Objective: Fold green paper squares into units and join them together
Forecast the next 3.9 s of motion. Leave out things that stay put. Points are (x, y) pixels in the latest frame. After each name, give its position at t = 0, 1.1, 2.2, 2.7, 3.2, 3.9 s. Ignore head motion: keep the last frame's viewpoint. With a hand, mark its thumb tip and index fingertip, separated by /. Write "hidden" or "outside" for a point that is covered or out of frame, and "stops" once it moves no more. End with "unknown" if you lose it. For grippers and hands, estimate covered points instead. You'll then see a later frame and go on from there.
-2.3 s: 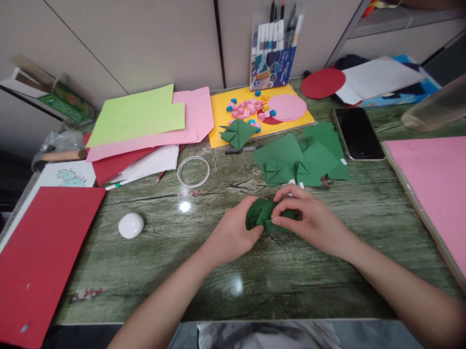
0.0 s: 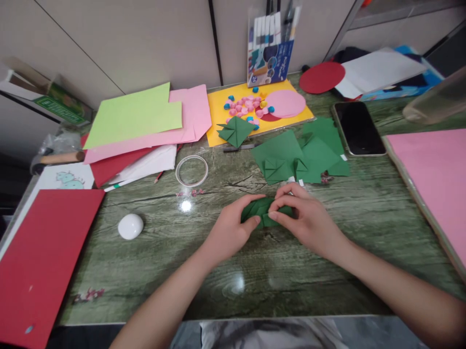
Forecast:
green origami assembly: (263, 211) (265, 211) (265, 210) (265, 202) (266, 203) (266, 207)
left hand: (258, 219)/(267, 198) (263, 218)/(270, 200) (262, 218)/(269, 200) (261, 211)/(258, 191) (264, 213)/(259, 199) (263, 214)/(262, 206)
right hand: (274, 213)/(272, 215) (276, 211)/(273, 214) (276, 210)/(274, 213) (271, 211)/(274, 187) (268, 211)/(272, 214) (271, 209)/(280, 215)

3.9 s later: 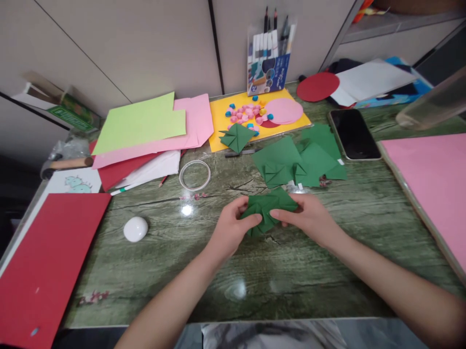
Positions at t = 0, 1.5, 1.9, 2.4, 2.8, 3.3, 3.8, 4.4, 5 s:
green origami assembly: (267, 209) (265, 207) (266, 204) (265, 203) (265, 210) (264, 212) (262, 209) (264, 220) (267, 224)
left hand: (264, 216)/(263, 208) (266, 213)/(258, 208) (265, 211)/(261, 200) (263, 215)/(260, 205) (268, 214)/(265, 211) (265, 215)/(263, 207) (267, 216)/(260, 208) (271, 220)/(264, 213) (273, 223)/(269, 213)
right hand: (272, 212)/(280, 218) (269, 220)/(261, 203) (273, 209)/(269, 201) (271, 210)/(276, 212) (271, 213)/(274, 214) (269, 209)/(282, 217) (269, 212)/(281, 219) (269, 216)/(274, 220) (269, 217)/(266, 215)

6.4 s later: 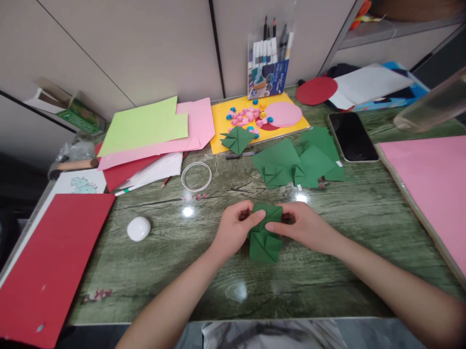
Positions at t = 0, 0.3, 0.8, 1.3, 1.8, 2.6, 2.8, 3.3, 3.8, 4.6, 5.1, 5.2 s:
green origami assembly: (265, 232) (266, 232) (266, 231) (265, 225) (266, 227) (266, 226) (265, 227) (263, 225) (261, 223) (260, 215) stops
thin white tape roll: (197, 176) (197, 176) (197, 176) (197, 176) (197, 176) (197, 176) (197, 176) (197, 176) (197, 176) (197, 176) (212, 174) (219, 177)
left hand: (264, 211)/(246, 222) (263, 210)/(252, 221) (260, 206)/(251, 222) (265, 213)/(258, 219) (264, 213)/(255, 221) (260, 207)/(255, 214) (268, 216)/(260, 213) (267, 215)/(262, 208) (264, 214)/(259, 207) (235, 199)/(239, 185) (216, 187)/(216, 187) (226, 190)/(227, 187)
right hand: (266, 226)/(274, 230) (267, 226)/(270, 229) (267, 225)/(268, 228) (267, 223)/(269, 225) (267, 222)/(273, 226) (268, 221)/(280, 226) (267, 220)/(283, 226) (267, 217)/(283, 222) (272, 206)/(278, 219) (276, 207)/(283, 216) (277, 206)/(281, 212) (279, 204)/(279, 207)

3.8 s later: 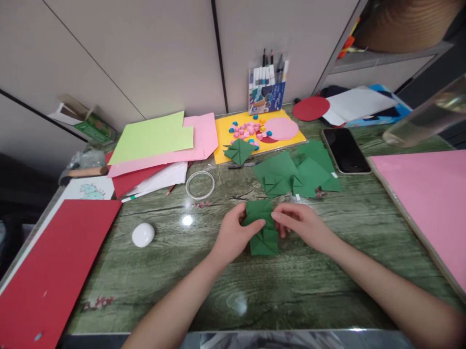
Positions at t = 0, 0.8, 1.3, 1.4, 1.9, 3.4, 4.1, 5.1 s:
thin white tape roll: (200, 185) (200, 185) (216, 183) (223, 185) (255, 203) (250, 200) (250, 200) (247, 204)
left hand: (265, 221)/(260, 214) (237, 207)/(241, 193) (219, 195)/(219, 195) (229, 197)/(230, 195) (262, 223)/(264, 211) (262, 221)/(263, 215) (262, 220)/(262, 213) (263, 224)/(265, 217)
right hand: (272, 214)/(278, 227) (276, 215)/(283, 224) (277, 214)/(281, 220) (279, 212)/(279, 215) (279, 222)/(266, 205) (279, 223)/(271, 209) (279, 222)/(273, 212) (281, 221)/(268, 210)

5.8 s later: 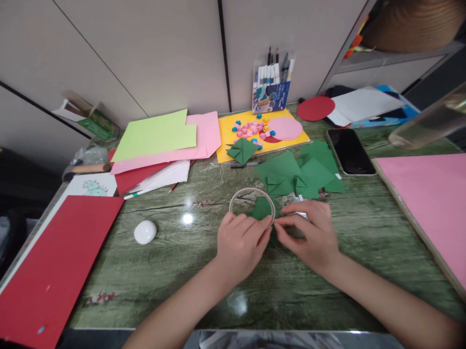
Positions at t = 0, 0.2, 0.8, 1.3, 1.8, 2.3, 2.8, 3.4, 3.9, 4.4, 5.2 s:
green origami assembly: (265, 213) (265, 213) (265, 213) (266, 226) (269, 212) (270, 218) (265, 232) (272, 224) (277, 214) (277, 213) (270, 229)
thin white tape roll: (252, 208) (261, 215) (215, 185) stops
small white piece of tape: hidden hidden (282, 181) (266, 195) (284, 186) (292, 178) (272, 191) (280, 184) (287, 179) (290, 178) (280, 184)
left hand: (267, 228)/(270, 220) (275, 240)/(280, 233) (223, 200)/(231, 184) (260, 230)/(264, 214) (267, 223)/(263, 202) (271, 225)/(270, 219) (262, 213)/(251, 223) (270, 225)/(263, 226) (272, 235)/(262, 225) (271, 235)/(263, 202) (271, 229)/(270, 218)
right hand: (279, 224)/(279, 225) (286, 211)/(287, 214) (284, 206)/(281, 185) (278, 222)/(267, 196) (281, 219)/(282, 189) (284, 212)/(293, 180) (274, 232)/(271, 192) (280, 218)/(279, 185) (288, 205)/(288, 179) (285, 210)/(290, 179) (280, 222)/(279, 185)

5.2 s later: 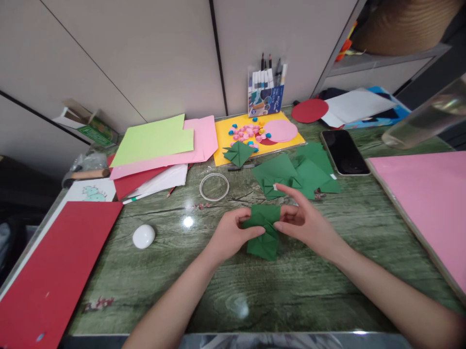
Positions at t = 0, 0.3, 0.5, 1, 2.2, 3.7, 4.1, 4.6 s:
small white piece of tape: (275, 186) (278, 187) (278, 192) (279, 186) (274, 211) (269, 220) stops
right hand: (276, 223)/(275, 187) (276, 224)/(278, 187) (275, 228)/(276, 191) (276, 220)/(279, 187) (279, 218)/(273, 212) (275, 221)/(267, 221) stops

